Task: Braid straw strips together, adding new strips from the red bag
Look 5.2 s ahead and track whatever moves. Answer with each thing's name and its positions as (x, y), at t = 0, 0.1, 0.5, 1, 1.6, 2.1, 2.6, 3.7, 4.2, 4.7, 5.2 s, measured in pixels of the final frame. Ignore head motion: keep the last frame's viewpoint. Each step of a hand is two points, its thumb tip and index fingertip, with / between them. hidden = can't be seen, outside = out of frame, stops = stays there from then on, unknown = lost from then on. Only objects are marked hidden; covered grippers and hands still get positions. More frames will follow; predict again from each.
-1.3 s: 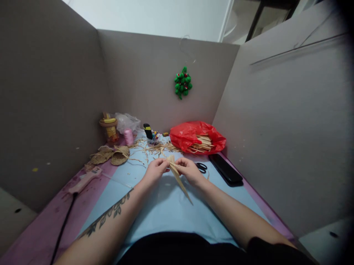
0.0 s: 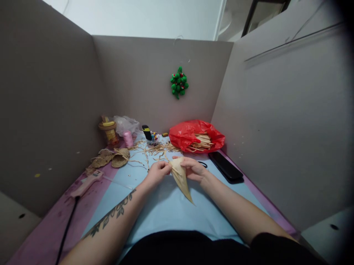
braided straw cord: (166, 158) (167, 158) (165, 158) (155, 157) (162, 159) (170, 157) (165, 157) (164, 157) (167, 160) (163, 161) (164, 162)
wide pale straw husk: (180, 177) (180, 177) (179, 177) (200, 148) (181, 155) (172, 170) (173, 174) (176, 174) stops
narrow pale straw strip: hidden hidden hidden hidden hidden hidden hidden (194, 164) (181, 172) (175, 167) (173, 165)
left hand: (172, 166)/(170, 172) (173, 166)/(171, 172) (171, 166)/(171, 170) (158, 158)/(158, 161) (167, 163)/(167, 166) (175, 166)/(175, 171) (173, 163)/(173, 167) (167, 158)/(169, 161) (176, 166)/(177, 171) (172, 163)/(172, 165) (171, 163)/(171, 165)
right hand: (181, 165)/(175, 159) (180, 163)/(177, 161) (181, 160)/(182, 162) (211, 142)/(213, 145) (190, 150)/(191, 150) (177, 166)/(178, 169) (176, 163)/(178, 167) (193, 150)/(195, 153) (176, 167)/(179, 163) (173, 170)/(171, 166) (176, 168)/(170, 165)

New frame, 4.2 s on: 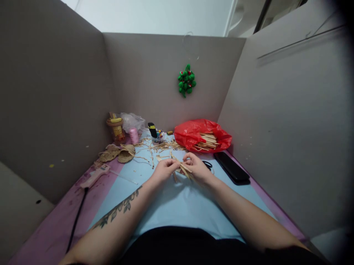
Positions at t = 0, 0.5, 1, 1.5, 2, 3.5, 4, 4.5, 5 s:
narrow pale straw strip: (185, 170) (180, 165) (178, 162) (178, 161) (178, 164) (177, 178) (168, 184) (173, 170) (179, 169)
left hand: (181, 164)/(182, 168) (177, 160)/(177, 163) (176, 160)/(175, 162) (176, 159)/(174, 162) (176, 160)/(176, 164) (175, 159)/(175, 164) (177, 162)/(175, 167) stops
right hand: (181, 164)/(184, 161) (178, 168)/(176, 163) (181, 166)/(174, 162) (182, 163)/(177, 160) (180, 163)/(180, 163) (183, 163)/(183, 162) (178, 173)/(175, 176) (174, 174)/(171, 172) (176, 165)/(178, 167)

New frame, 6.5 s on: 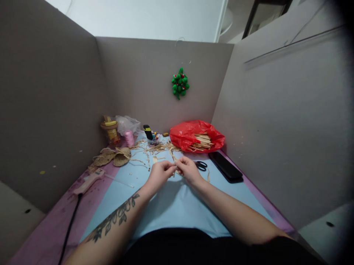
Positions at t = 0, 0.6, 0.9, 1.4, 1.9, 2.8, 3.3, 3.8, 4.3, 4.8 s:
braided straw cord: (174, 158) (175, 156) (172, 159) (169, 159) (172, 160) (168, 165) (169, 165) (152, 150) stops
wide pale straw husk: hidden hidden hidden hidden hidden hidden hidden (175, 167) (173, 165) (180, 159)
narrow pale straw strip: hidden hidden hidden (161, 189) (174, 169) (175, 184) (175, 185) (158, 169) stops
left hand: (175, 168)/(175, 172) (180, 173)/(182, 175) (176, 167)/(176, 167) (177, 167)/(175, 169) (173, 159)/(171, 165) (169, 158)/(170, 163) (168, 157)/(170, 163) (154, 148)/(152, 151) (154, 148)/(152, 152) (150, 147)/(149, 150)
right hand: (176, 161)/(179, 166) (178, 161)/(180, 164) (174, 164)/(177, 166) (175, 165)/(177, 164) (177, 160)/(178, 163) (168, 172)/(172, 177) (168, 173)/(171, 178) (178, 160)/(175, 163) (179, 168)/(179, 167) (182, 163)/(181, 158)

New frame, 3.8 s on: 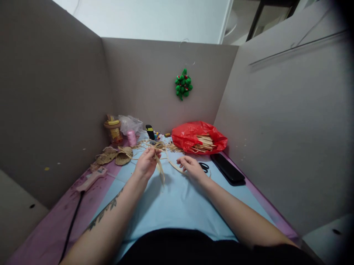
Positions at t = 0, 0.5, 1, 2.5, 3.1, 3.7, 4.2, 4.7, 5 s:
braided straw cord: (155, 149) (156, 151) (154, 151) (166, 157) (167, 157) (166, 156) (168, 157) (151, 156) (154, 153)
wide pale straw husk: (176, 168) (175, 165) (182, 160) hidden hidden hidden hidden (187, 161) (187, 161)
narrow pale straw strip: (160, 169) (158, 168) (158, 167) (171, 180) (172, 180) (181, 176) (172, 177) (181, 141) (168, 157)
left hand: (156, 148)/(155, 151) (156, 148)/(154, 152) (153, 146)/(152, 150) (171, 161)/(169, 166) (171, 159)/(169, 164) (170, 162)/(168, 166) (172, 163)/(169, 168) (149, 150)/(149, 152) (152, 149)/(153, 149)
right hand: (180, 161)/(177, 164) (180, 168)/(181, 168) (183, 164)/(183, 159) (170, 162)/(173, 164) (171, 163)/(176, 164) (182, 158)/(181, 155) (178, 161)/(178, 162) (192, 148)/(194, 146) (180, 159)/(180, 158)

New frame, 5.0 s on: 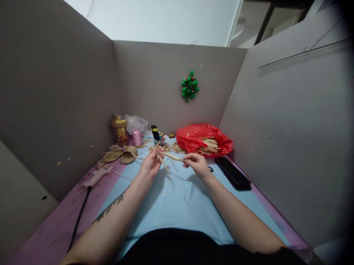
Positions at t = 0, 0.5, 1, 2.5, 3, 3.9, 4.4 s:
braided straw cord: (158, 152) (164, 153) (176, 160) (174, 159) (173, 158) (172, 161) (174, 158)
narrow pale straw strip: (173, 158) (173, 179) (182, 196) (177, 190) (170, 191) (163, 189) (165, 192)
left hand: (157, 148)/(158, 149) (168, 154)/(169, 157) (179, 162)/(178, 169) (177, 164)/(175, 168) (174, 160)/(173, 165) (175, 162)/(171, 166) (176, 164)/(174, 166)
right hand: (184, 160)/(185, 159) (180, 163)/(177, 160) (177, 168)/(174, 165) (177, 167)/(179, 171) (182, 160)/(183, 160) (172, 171)/(171, 172) (176, 165)/(177, 166)

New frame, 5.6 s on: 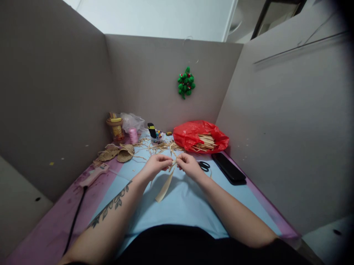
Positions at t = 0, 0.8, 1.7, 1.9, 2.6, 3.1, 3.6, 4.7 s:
braided straw cord: (173, 158) (176, 158) (172, 157) (171, 156) (170, 160) (166, 154) (169, 156) (173, 155)
narrow pale straw strip: (165, 186) (188, 182) (178, 170) (182, 182) (171, 171) (175, 180) (171, 168) (180, 187)
left hand: (174, 162)/(173, 163) (177, 167)/(180, 165) (175, 161)/(173, 165) (174, 160)/(172, 165) (173, 160)/(170, 164) (170, 157)/(169, 162) (172, 160)/(171, 165) (176, 170)/(179, 166)
right hand: (177, 160)/(179, 164) (178, 158)/(180, 161) (174, 160)/(177, 162) (174, 160)/(176, 162) (172, 166)/(172, 170) (172, 162)/(174, 160) (173, 160)/(174, 164) (178, 160)/(180, 162)

